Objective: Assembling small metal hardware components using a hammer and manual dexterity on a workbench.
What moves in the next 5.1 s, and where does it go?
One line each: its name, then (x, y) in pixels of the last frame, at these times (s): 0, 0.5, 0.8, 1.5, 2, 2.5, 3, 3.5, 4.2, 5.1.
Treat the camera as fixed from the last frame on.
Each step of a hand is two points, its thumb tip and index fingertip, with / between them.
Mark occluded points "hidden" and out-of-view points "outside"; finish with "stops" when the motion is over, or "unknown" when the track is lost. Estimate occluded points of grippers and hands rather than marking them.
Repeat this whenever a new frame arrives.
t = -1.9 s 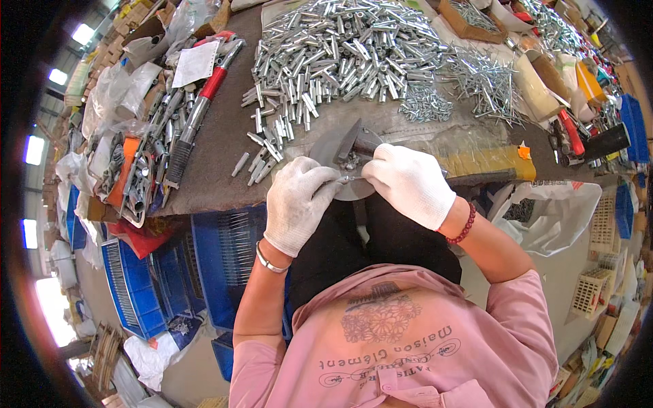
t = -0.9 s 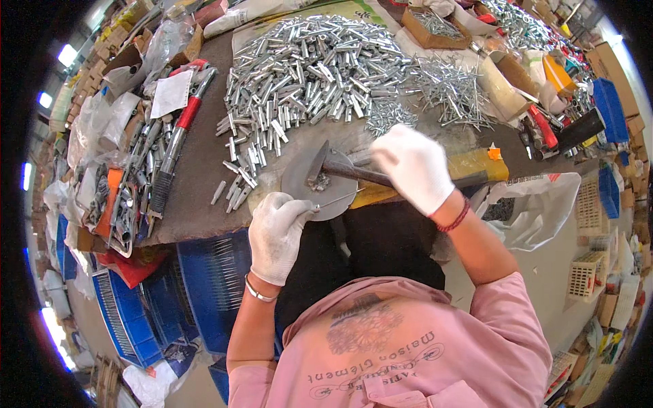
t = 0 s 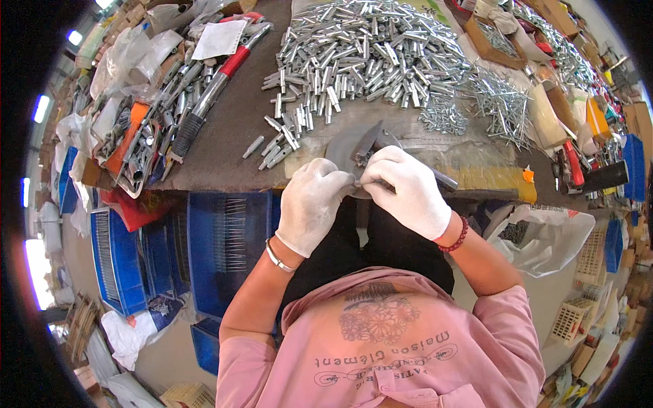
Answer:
dark-handled hammer: (386, 142) (386, 142) (395, 153) stops
silver metal sleeve: (355, 184) (358, 184) (353, 183) (353, 184) (352, 184) (247, 215) hidden hidden hidden hidden
thin metal rod: (371, 183) (378, 181) (383, 180) (375, 185) (368, 214) (273, 234) hidden hidden hidden hidden
silver metal sleeve: (278, 158) (278, 158) (278, 158) (278, 158) (278, 158) (278, 158) (278, 158) (278, 158) (318, 171) (357, 179)
left hand: (346, 191)/(348, 182) (345, 190)/(347, 183) (344, 190)/(344, 182) (348, 191)/(345, 182) (344, 204)/(334, 170) (254, 224)/(242, 213) (240, 269)/(234, 268) (203, 231)/(200, 230) (310, 177)/(308, 168) (349, 184)/(347, 179)
right hand: (370, 184)/(370, 181) (381, 183)/(375, 170) (413, 170)/(405, 143) (399, 182)/(399, 169) (374, 234)/(369, 227) (426, 177)/(415, 151) (428, 165)/(417, 147) (417, 180)/(405, 167) (516, 146)/(514, 141) (413, 176)/(411, 172)

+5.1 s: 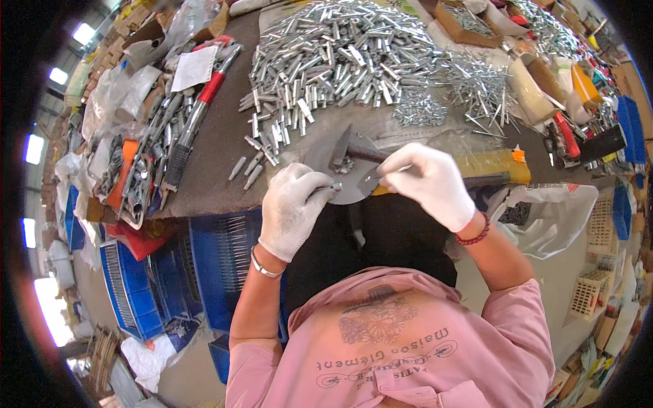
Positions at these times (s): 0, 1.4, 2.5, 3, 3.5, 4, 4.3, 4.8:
silver metal sleeve: (335, 187) (331, 192) (330, 187) (333, 190) (332, 192) (333, 190) (319, 201) (237, 277)
thin metal rod: (386, 172) (357, 185) hidden (362, 184) (360, 185) (355, 215) (340, 225) (262, 276)
left hand: (330, 193)/(327, 188) (328, 197)/(325, 191) (327, 197)/(325, 191) (327, 195)/(325, 189) (329, 197)/(325, 191) (322, 204)/(314, 181) (327, 216)/(305, 186) (245, 275)/(238, 276)
right hand: (391, 176)/(388, 172) (427, 129)/(429, 130) (349, 190)/(347, 185) (389, 179)/(372, 157) (382, 175)/(363, 153) (365, 233)/(363, 221) (350, 245)/(345, 231) (397, 161)/(384, 136)

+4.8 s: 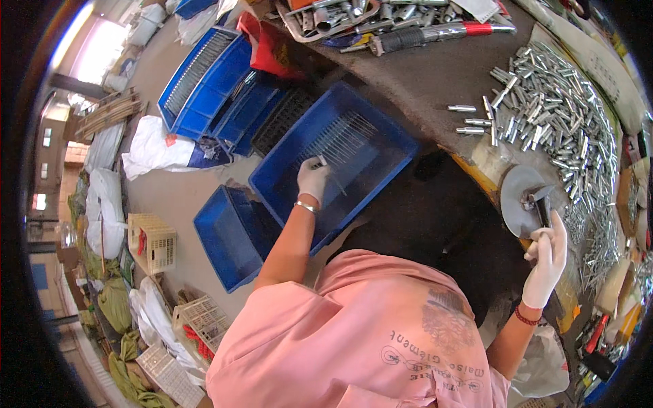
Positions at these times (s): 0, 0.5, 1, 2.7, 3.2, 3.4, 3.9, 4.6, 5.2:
silver metal sleeve: (470, 131) (470, 131) (470, 131) (512, 205) (512, 207) (510, 205) (512, 207) (513, 206) (503, 200)
left hand: (326, 168)/(317, 162) (298, 170)/(292, 168) (414, 116)/(412, 109) (501, 204)/(506, 198) (498, 203)/(503, 199) (498, 202)/(504, 199) (499, 204)/(506, 200) (502, 205)/(507, 202) (493, 196)/(500, 192)
right hand: (544, 235)/(551, 211) (551, 236)/(559, 214) (532, 239)/(534, 222) (522, 228)/(524, 227) (520, 228)/(520, 223) (515, 226)/(516, 222) (568, 241)/(570, 239) (563, 232)/(563, 234) (553, 223)/(551, 222)

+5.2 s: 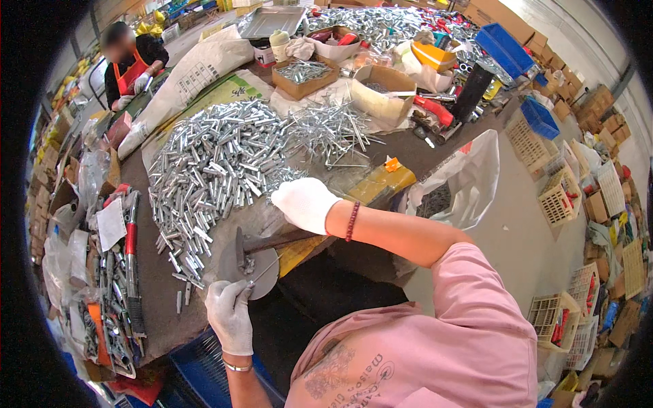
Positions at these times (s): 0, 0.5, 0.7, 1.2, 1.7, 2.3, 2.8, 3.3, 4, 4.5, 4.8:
dark-handled hammer: (267, 243) (267, 243) (267, 243) (267, 243) (267, 243) (267, 243) (267, 243) (267, 243) (252, 270) (256, 262) (259, 265)
right hand: (290, 209)/(291, 208) (262, 269)/(258, 267) (261, 277)/(258, 275) (257, 280)/(256, 277) (254, 284)/(255, 281) (258, 265)/(257, 263) (258, 274)/(257, 272) (262, 264)/(256, 262) (294, 266)/(257, 267) (297, 260)/(262, 259) (300, 263)/(265, 262)

